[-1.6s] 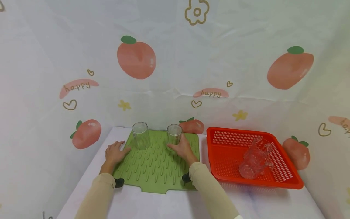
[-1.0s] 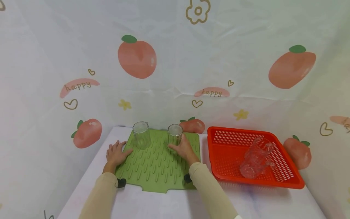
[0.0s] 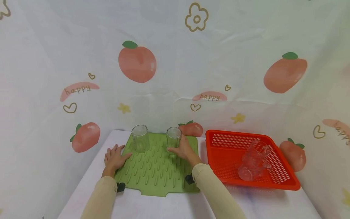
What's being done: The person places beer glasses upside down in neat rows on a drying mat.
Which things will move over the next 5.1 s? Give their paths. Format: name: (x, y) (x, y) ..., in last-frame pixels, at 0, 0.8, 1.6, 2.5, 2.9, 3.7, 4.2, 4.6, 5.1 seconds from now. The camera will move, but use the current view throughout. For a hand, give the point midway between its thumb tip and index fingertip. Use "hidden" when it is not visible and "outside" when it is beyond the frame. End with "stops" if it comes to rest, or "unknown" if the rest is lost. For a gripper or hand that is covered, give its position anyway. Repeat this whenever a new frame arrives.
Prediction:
right hand: (171, 140) (172, 137) (183, 132) (204, 130) (217, 130) (238, 136) (251, 142) (251, 143) (251, 145)

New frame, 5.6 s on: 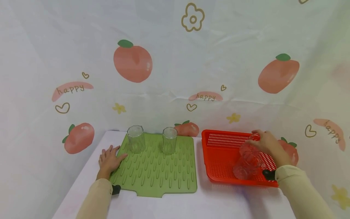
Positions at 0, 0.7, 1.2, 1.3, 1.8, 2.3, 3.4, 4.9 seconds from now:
clear glass beer mug: (251, 147) (241, 139) (227, 137) (225, 136) (212, 136) (202, 136) (173, 151) (147, 161)
right hand: (249, 138) (242, 129) (232, 128) (231, 128) (222, 130) (212, 133) (183, 150) (155, 161)

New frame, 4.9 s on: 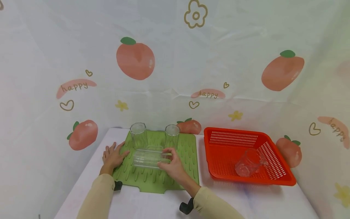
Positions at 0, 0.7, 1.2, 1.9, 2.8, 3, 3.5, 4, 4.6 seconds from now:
clear glass beer mug: (150, 158) (142, 157) (140, 157) (139, 157) (138, 155) (137, 156) (138, 158) (140, 157) (141, 154)
left hand: (123, 148) (123, 148) (120, 145) (126, 149) (132, 157) (132, 156) (134, 152) (122, 143) (119, 148)
right hand: (158, 158) (150, 156) (148, 156) (147, 157) (142, 159) (140, 161) (137, 163) (139, 161) (139, 160)

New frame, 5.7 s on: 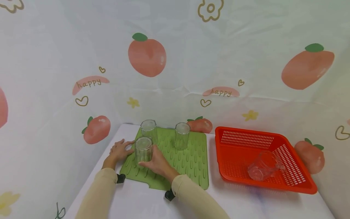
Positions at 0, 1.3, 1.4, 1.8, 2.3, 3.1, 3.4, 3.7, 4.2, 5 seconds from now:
right hand: (141, 155) (139, 158) (139, 158) (139, 159) (145, 158) (154, 154) (164, 152) (175, 150) (190, 145) (220, 141)

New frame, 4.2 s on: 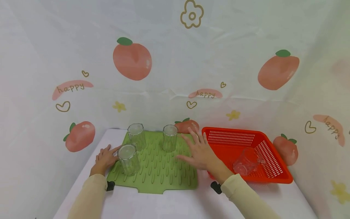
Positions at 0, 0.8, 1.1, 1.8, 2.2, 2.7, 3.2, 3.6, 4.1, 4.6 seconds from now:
clear glass beer mug: (247, 162) (247, 162) (247, 162) (247, 162) (247, 162) (247, 162) (243, 161) (244, 162) (237, 151) (225, 143)
right hand: (178, 146) (206, 140) (218, 143) (236, 149) (238, 153) (239, 154) (239, 156) (239, 158) (237, 150) (228, 142)

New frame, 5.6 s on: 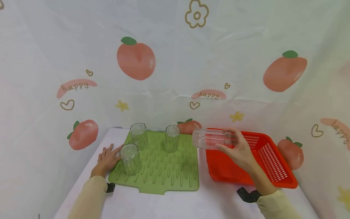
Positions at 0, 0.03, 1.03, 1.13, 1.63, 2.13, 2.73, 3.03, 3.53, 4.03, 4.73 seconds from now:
clear glass beer mug: (212, 139) (211, 139) (192, 144) (191, 145) (185, 147) (177, 151) (172, 156) (169, 157) stops
left hand: (119, 152) (119, 152) (119, 152) (119, 152) (119, 152) (119, 152) (119, 152) (119, 152) (113, 140) (122, 124) (160, 145)
right hand: (219, 138) (218, 138) (201, 144) (200, 144) (194, 147) (184, 151) (178, 155) (175, 156) stops

